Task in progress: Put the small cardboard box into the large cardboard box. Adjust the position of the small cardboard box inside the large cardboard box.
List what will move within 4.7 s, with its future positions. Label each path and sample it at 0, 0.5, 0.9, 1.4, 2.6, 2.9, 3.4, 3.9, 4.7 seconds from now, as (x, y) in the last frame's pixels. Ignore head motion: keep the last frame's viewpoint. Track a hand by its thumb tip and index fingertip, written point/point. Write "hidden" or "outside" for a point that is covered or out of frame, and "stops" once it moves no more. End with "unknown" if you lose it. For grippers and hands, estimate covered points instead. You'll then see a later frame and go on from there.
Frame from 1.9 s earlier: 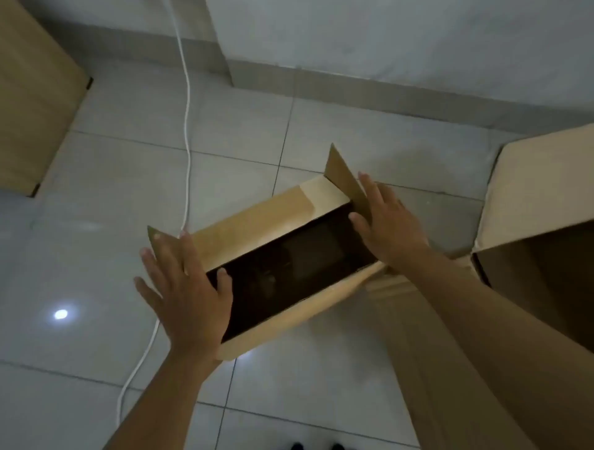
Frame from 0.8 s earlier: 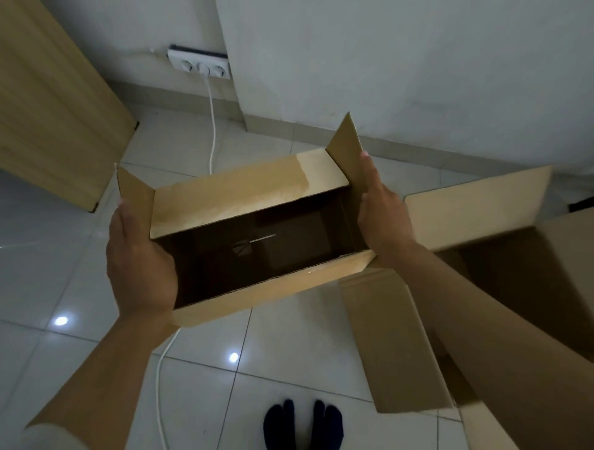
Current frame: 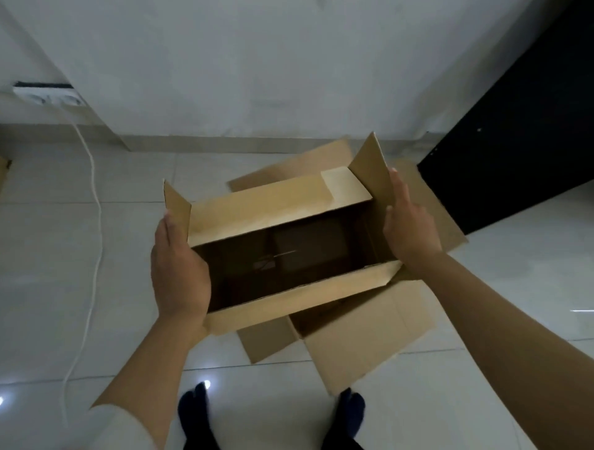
small cardboard box: (290, 246) (366, 249) (366, 252) (341, 263) (337, 266) (336, 268) (339, 268) (331, 272) (332, 271)
left hand: (185, 248)/(167, 208) (294, 238)/(279, 211) (305, 263)/(290, 241) (298, 278)/(288, 262) (293, 306)/(283, 283) (289, 311)/(284, 282) (325, 272)/(329, 245) (302, 242)/(314, 220) (321, 246)/(321, 228)
right hand: (387, 206)/(395, 165) (439, 208)/(443, 177) (427, 215)/(428, 187) (394, 239)/(391, 214) (385, 252)/(391, 230) (385, 252)/(391, 229) (363, 264)/(366, 244) (372, 276)/(369, 252) (367, 274)/(372, 253)

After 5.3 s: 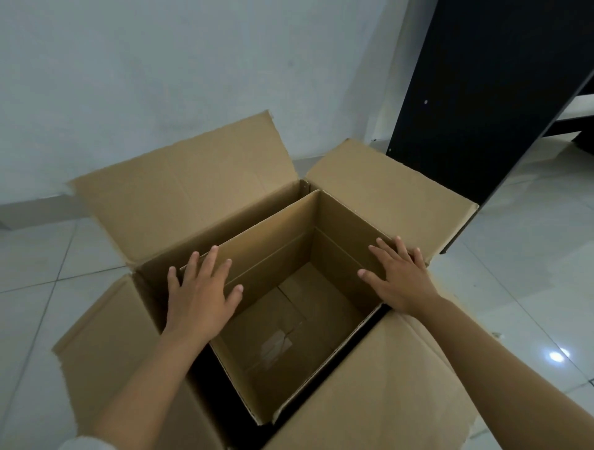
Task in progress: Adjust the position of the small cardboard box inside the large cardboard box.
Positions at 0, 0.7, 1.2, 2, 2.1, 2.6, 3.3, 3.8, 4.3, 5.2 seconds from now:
small cardboard box: (288, 299) (289, 298) (300, 274) (326, 203) (327, 201) (335, 201) (337, 187) (338, 181) (339, 177) (343, 166)
large cardboard box: (274, 302) (275, 299) (285, 278) (317, 217) (318, 216) (321, 216) (324, 209) (320, 209) (320, 201) (328, 187)
left hand: (243, 279)/(231, 250) (204, 304)/(166, 281) (215, 267)/(197, 245) (262, 179)/(256, 166) (263, 177)/(253, 164) (274, 197)/(261, 181) (286, 161)/(271, 141) (283, 145)/(275, 142) (286, 129)/(268, 109) (280, 131)/(258, 112)
right hand: (358, 266)/(367, 240) (357, 268)/(368, 241) (373, 250)/(386, 224) (384, 200)/(399, 186) (385, 199)/(400, 187) (398, 196)/(419, 184) (397, 181)/(418, 172) (398, 175)/(416, 174) (416, 179)/(454, 173) (417, 157)/(461, 141)

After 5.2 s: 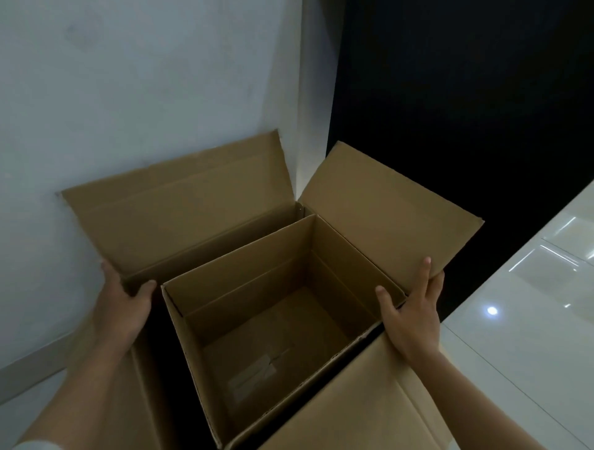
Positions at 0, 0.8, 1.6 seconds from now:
small cardboard box: (274, 325) (279, 318) (291, 266)
large cardboard box: (258, 323) (264, 322) (274, 269)
left hand: (154, 277)/(104, 254) (165, 346)/(137, 315) (191, 284)/(171, 264)
right hand: (378, 284)/(430, 253) (362, 324)/(383, 283) (357, 266)/(374, 236)

